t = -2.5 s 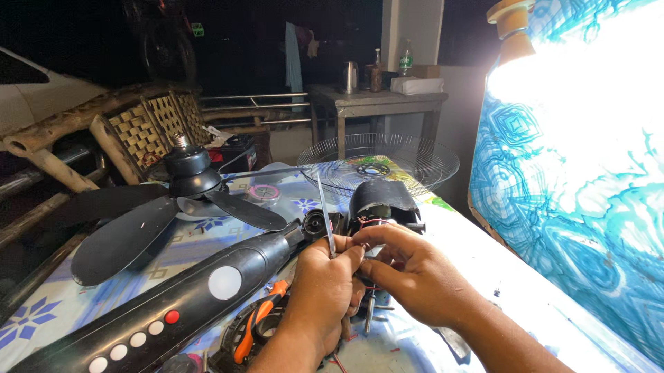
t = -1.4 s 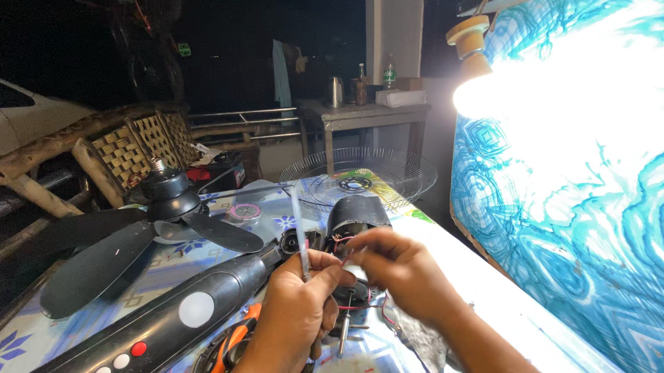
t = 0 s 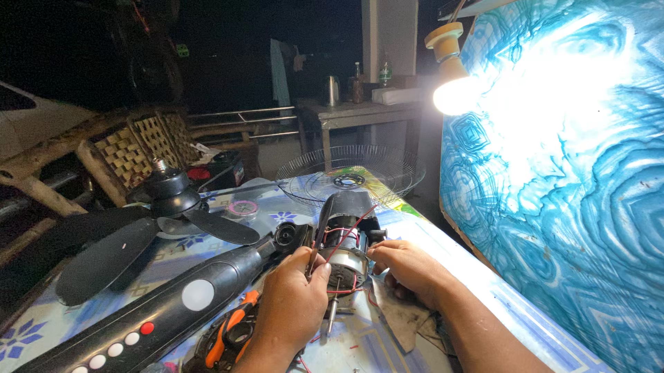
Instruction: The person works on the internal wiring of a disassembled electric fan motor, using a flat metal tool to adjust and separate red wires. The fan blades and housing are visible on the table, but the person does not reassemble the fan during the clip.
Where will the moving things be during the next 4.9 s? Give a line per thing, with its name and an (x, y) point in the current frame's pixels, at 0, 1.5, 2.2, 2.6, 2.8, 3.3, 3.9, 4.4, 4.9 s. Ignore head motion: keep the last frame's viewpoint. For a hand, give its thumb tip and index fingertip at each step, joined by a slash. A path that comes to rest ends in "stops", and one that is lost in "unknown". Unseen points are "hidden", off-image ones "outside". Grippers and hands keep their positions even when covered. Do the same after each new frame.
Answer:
knife with wooden handle: (317, 245) (282, 239) (275, 238) (279, 247) (277, 246) (267, 236) (251, 232) (234, 238) (234, 240)
metal fan motor with red wires: (344, 261) (334, 242) (332, 251) (335, 258) (335, 260) (329, 258) (334, 255) (336, 249) (337, 249)
left hand: (324, 265)/(319, 269) (306, 248)/(307, 258) (296, 243)/(298, 249) (297, 246)/(297, 251) (296, 249)/(296, 254) (287, 242)/(289, 247) (275, 239)/(281, 244) (258, 232)/(264, 234) (256, 231)/(264, 233)
right hand: (371, 252)/(366, 262) (360, 231)/(359, 226) (362, 224)/(359, 238) (360, 228)/(351, 242) (360, 230)/(352, 244) (358, 237)/(351, 242) (366, 224)/(356, 214) (369, 221)/(362, 232) (370, 223)/(364, 241)

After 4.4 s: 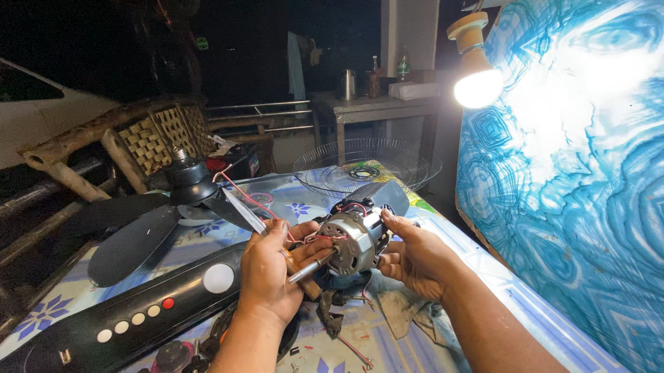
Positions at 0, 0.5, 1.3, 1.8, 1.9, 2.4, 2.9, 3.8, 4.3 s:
knife with wooden handle: (256, 225) (257, 227) (259, 226) (259, 224) (256, 224) (302, 219) (312, 244) (292, 234) (301, 243)
metal fan motor with red wires: (354, 240) (355, 240) (349, 254) (347, 251) (345, 250) (345, 249) (346, 247) (347, 246) (348, 255)
left hand: (279, 220)/(284, 222) (278, 219)/(285, 222) (282, 222)/(288, 225) (280, 220)/(286, 224) (280, 220)/(284, 223) (299, 233)/(294, 234) (322, 268)/(315, 272) (295, 274)/(284, 280) (316, 276)/(309, 284)
right hand: (387, 214)/(379, 224) (388, 216)/(381, 233) (373, 284)/(372, 221) (363, 292)/(366, 217) (363, 290)/(367, 216) (367, 283)/(373, 226) (368, 279)/(376, 231) (365, 275)/(380, 234) (371, 286)/(375, 245)

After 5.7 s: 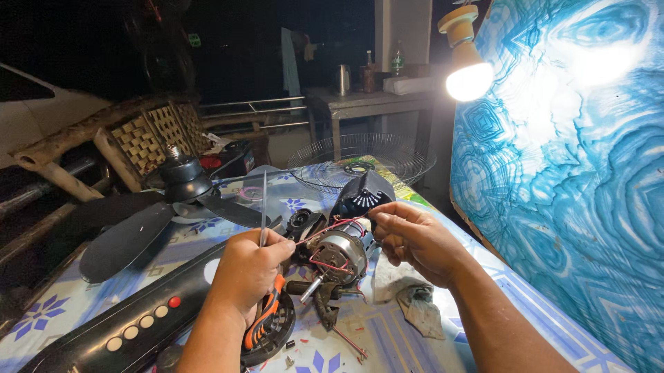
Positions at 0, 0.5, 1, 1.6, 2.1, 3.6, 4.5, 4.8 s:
knife with wooden handle: (264, 223) (274, 225) (303, 244) (333, 251) (333, 248) (320, 291) (332, 282) (320, 279)
left hand: (290, 245)/(287, 254) (299, 249)/(298, 258) (304, 255)/(299, 268) (328, 268)/(317, 258) (330, 265)/(326, 257) (311, 309)/(303, 309) (314, 307)/(316, 308) (316, 297)/(325, 304)
right hand: (381, 216)/(370, 217) (380, 220)/(370, 228) (380, 225)/(371, 218) (378, 238)/(365, 232) (379, 240)/(367, 236) (357, 285)/(368, 226) (359, 280)/(365, 240) (361, 278)/(366, 242)

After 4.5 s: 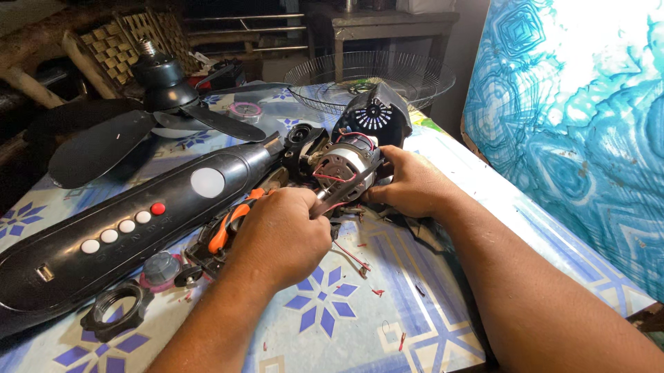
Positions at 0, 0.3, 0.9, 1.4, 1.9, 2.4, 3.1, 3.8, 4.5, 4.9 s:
knife with wooden handle: (337, 195) (323, 190) (292, 170) (293, 174) (295, 170) (303, 188) (297, 183) (313, 186) (331, 188) (341, 191)
left hand: (316, 219)/(317, 223) (318, 208)/(328, 218) (316, 203)/(323, 205) (318, 206)/(326, 209) (314, 206)/(323, 207) (309, 220)/(310, 225) (302, 209)/(301, 218) (309, 209)/(309, 214) (316, 209)/(314, 205) (320, 215)/(324, 197)
right hand: (366, 200)/(373, 160) (367, 197)/(374, 161) (373, 206)/(379, 179) (365, 207)/(366, 198) (368, 202)/(364, 194) (374, 198)/(369, 195) (367, 210)/(379, 141) (362, 209)/(378, 139) (364, 198)/(377, 146) (362, 198)/(378, 147)

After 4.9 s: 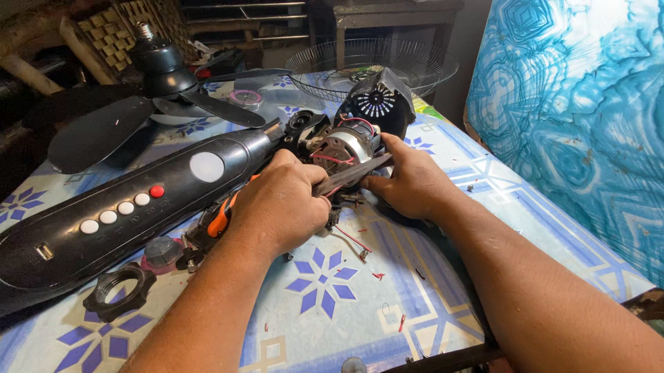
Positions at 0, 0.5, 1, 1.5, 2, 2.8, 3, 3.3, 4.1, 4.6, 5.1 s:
left hand: (323, 202)/(327, 184) (324, 201)/(327, 188) (325, 194)/(325, 186) (325, 187)/(324, 179) (311, 194)/(325, 175) (310, 193)/(321, 175) (304, 199)/(315, 183) (309, 199)/(314, 177) (312, 198)/(314, 184) (306, 199)/(314, 186) (311, 196)/(317, 172)
right hand: (366, 186)/(382, 134) (371, 187)/(380, 133) (362, 184)/(377, 134) (360, 186)/(375, 148) (363, 187)/(367, 172) (364, 162)/(361, 166) (366, 161)/(363, 160) (369, 161)/(369, 158) (365, 173)/(372, 179) stops

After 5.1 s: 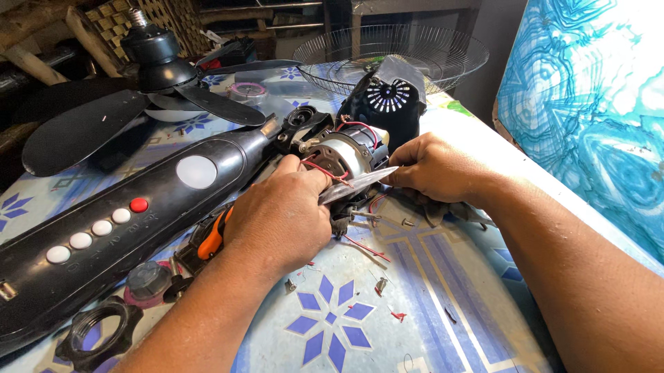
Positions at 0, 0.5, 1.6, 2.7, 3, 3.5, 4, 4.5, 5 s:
left hand: (320, 210)/(327, 181) (322, 207)/(329, 181) (328, 204)/(337, 179) (333, 200)/(337, 178) (330, 201)/(327, 188) (328, 197)/(327, 192) (336, 202)/(333, 193) (335, 203)/(341, 186) (342, 199)/(337, 196)
right hand: (382, 177)/(387, 183) (378, 178)/(383, 179) (385, 175)/(395, 174) (381, 172)/(377, 181) (381, 175)/(378, 182) (392, 175)/(391, 184) (396, 183)/(391, 180) (392, 180)/(388, 181) (395, 176)/(403, 178)

